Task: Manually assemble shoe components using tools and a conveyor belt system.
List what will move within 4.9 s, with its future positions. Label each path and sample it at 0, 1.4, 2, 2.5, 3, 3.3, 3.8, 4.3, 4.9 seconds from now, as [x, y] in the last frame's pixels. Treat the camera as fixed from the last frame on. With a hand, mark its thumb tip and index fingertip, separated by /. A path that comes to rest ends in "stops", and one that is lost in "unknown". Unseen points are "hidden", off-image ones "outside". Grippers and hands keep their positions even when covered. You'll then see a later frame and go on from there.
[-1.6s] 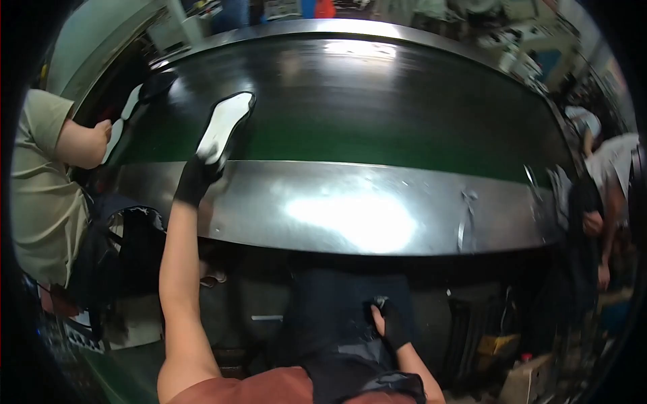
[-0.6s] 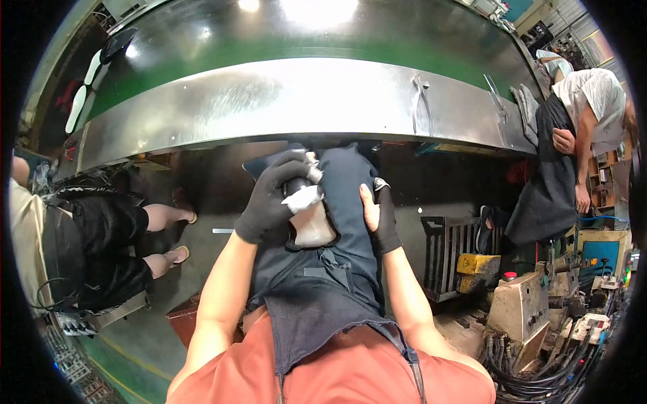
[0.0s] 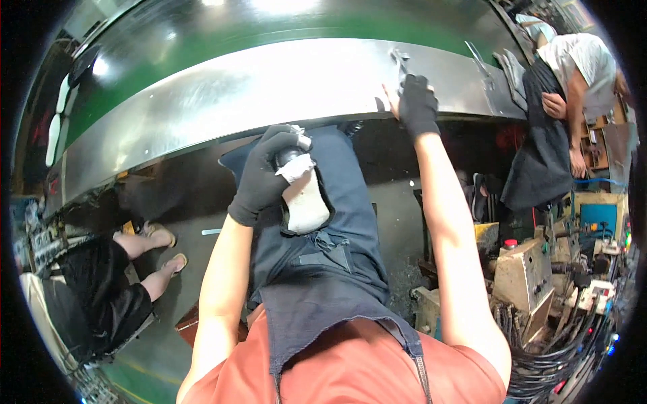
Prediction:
black leather shoe on a last with white insole: [302, 190] [300, 185] [300, 186] [297, 187] [298, 185] [299, 184] [300, 187] [299, 190] [302, 246]
metal lasting pliers: [401, 71] [401, 153] [327, 192] [328, 195] [326, 190] [329, 187] [328, 200] [321, 196] [344, 298]
left hand: [308, 168]/[306, 147] [300, 160]/[300, 143] [293, 140]/[308, 140] [311, 165]/[308, 144] [298, 147]/[305, 143] [301, 143]/[310, 143] [306, 157]/[313, 155] [298, 149]/[313, 148] [269, 237]/[310, 210]
right hand: [385, 86]/[410, 83] [384, 171]/[385, 171] [342, 206]/[315, 208] [343, 202]/[313, 213] [338, 189]/[311, 212] [347, 197]/[334, 228] [332, 215]/[329, 224] [334, 210]/[323, 231] [340, 303]/[341, 287]

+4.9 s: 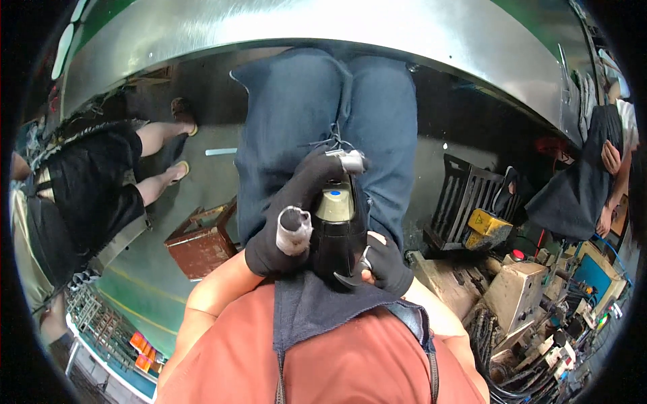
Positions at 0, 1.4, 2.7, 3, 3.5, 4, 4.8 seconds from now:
black leather shoe on a last with white insole: [337, 224] [341, 140] [353, 142] [362, 144] [358, 144] [362, 149] [360, 136]
metal lasting pliers: [356, 271] [392, 174] [376, 149] [395, 160] [366, 184] [370, 192] [342, 192]
left hand: [295, 211]/[355, 168] [295, 64]/[336, 84] [346, 152]/[334, 117] [352, 141]/[328, 106] [340, 183]/[321, 135] [336, 197]/[324, 150] [342, 174]/[353, 143]
right hand: [349, 273]/[353, 253] [389, 209]/[377, 224] [388, 167]/[406, 159] [412, 175]/[429, 182] [385, 201]/[397, 193] [379, 207]/[396, 206] [378, 197]/[393, 182]

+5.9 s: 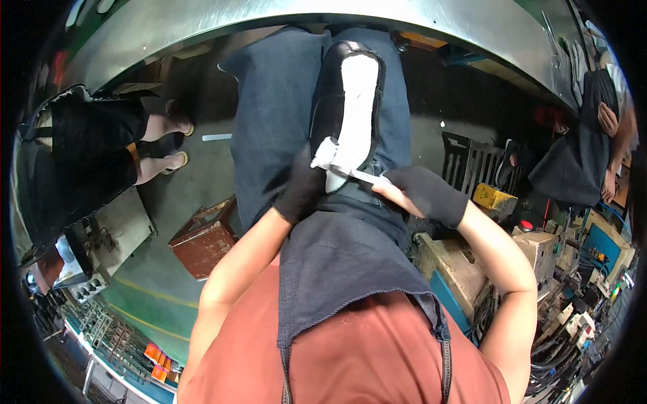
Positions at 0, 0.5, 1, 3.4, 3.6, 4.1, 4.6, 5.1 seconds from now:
black leather shoe on a last with white insole: [349, 113] [347, 114] [352, 112] [326, 103] [331, 101] [339, 106] [341, 103] [345, 106]
metal lasting pliers: [360, 176] [373, 160] [320, 235] [332, 171] [339, 157] [353, 122] [385, 134] [355, 143]
left hand: [331, 147]/[337, 146] [330, 153]/[343, 148] [356, 186]/[338, 136] [292, 133]/[289, 125] [302, 128]/[306, 109] [324, 128]/[326, 102] [342, 114]/[321, 79] [347, 158]/[324, 89]
right hand: [378, 190]/[391, 191] [388, 176]/[399, 178] [350, 231]/[370, 210] [352, 188]/[364, 176] [358, 182]/[372, 173] [372, 140]/[393, 140] [400, 156]/[423, 150] [376, 164]/[389, 148]

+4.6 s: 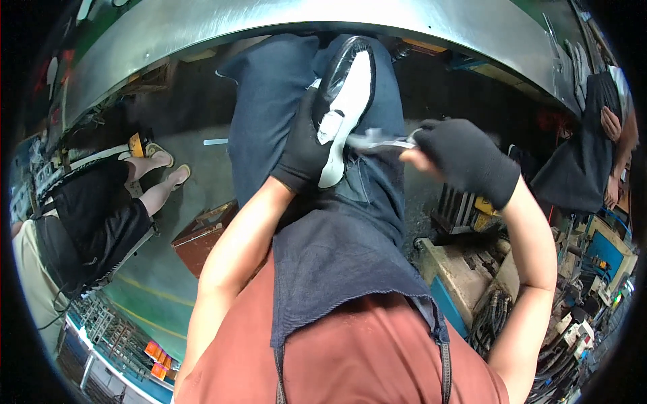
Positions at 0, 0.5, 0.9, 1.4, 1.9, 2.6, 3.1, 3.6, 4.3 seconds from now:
black leather shoe on a last with white insole: [343, 109] [347, 112] [347, 115] [346, 110] [345, 118] [330, 116] outside outside outside
metal lasting pliers: [382, 142] [353, 150] [397, 139] [329, 169] [376, 128] [371, 125] [392, 112] [401, 131] [407, 121]
left hand: [341, 120]/[322, 85] [345, 164]/[324, 96] [348, 119]/[336, 93] [346, 161]/[329, 95] [344, 113]/[342, 97] [332, 140]/[324, 93] outside outside [154, 13]/outside
right hand: [396, 165]/[421, 159] [373, 172]/[388, 156] [417, 162]/[429, 170] [364, 183]/[379, 164] [396, 158]/[404, 165] [379, 152]/[380, 161] [415, 136]/[384, 166] [409, 139]/[378, 168] [412, 130]/[379, 156]

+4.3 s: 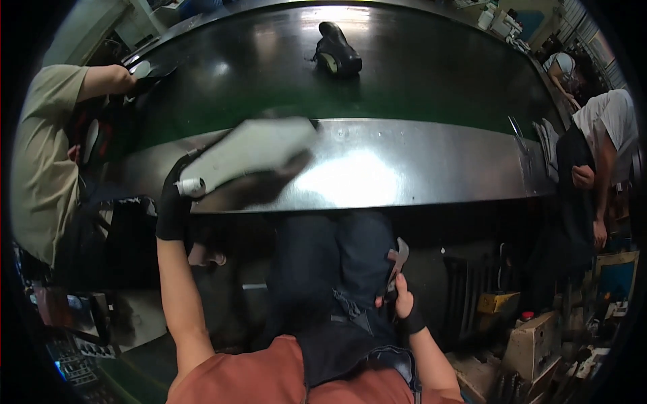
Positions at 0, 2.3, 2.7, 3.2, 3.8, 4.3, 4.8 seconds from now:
metal lasting pliers: [396, 268] [376, 264] [363, 275] [362, 286] [369, 302] [359, 312] [363, 304]
black leather shoe on a last with white insole: [253, 157] [348, 265] [349, 266] [348, 266] [355, 268] [358, 268] [357, 263]
left hand: [205, 177]/[202, 152] [336, 280]/[324, 258] [334, 275]/[337, 263] [343, 279]/[328, 256] [345, 321]/[321, 290] [334, 310]/[335, 301] [348, 297]/[341, 280]
right hand: [401, 274]/[378, 296] [379, 272]/[377, 282] [372, 287]/[388, 283] [377, 299]/[399, 289] [380, 314]/[388, 313] [370, 321]/[384, 317] [378, 319]/[393, 311]

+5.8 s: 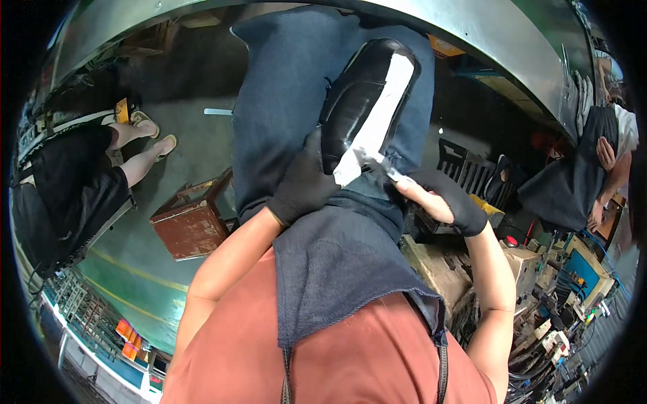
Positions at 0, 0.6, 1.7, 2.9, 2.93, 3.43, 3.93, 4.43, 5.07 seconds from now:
metal lasting pliers: [384, 169] [388, 172] [325, 232] [366, 134] [365, 134] [335, 189] [351, 132] [365, 110] [343, 191]
black leather shoe on a last with white insole: [370, 109] [364, 104] [366, 104] [354, 91] [352, 91] [341, 83] [342, 82] [348, 95] [369, 99]
left hand: [356, 169]/[335, 133] [352, 142]/[344, 130] [356, 179]/[335, 133] [344, 137]/[339, 109] [329, 132]/[332, 112] [330, 100]/[312, 82] [332, 91]/[326, 86] [325, 97]/[327, 97] [366, 133]/[348, 75]
right hand: [400, 184]/[404, 193] [406, 187]/[418, 187] [353, 229]/[372, 206] [386, 144]/[404, 131] [385, 143]/[404, 132] [349, 197]/[366, 186] [364, 155]/[374, 151] [381, 127]/[398, 128] [377, 191]/[386, 169]

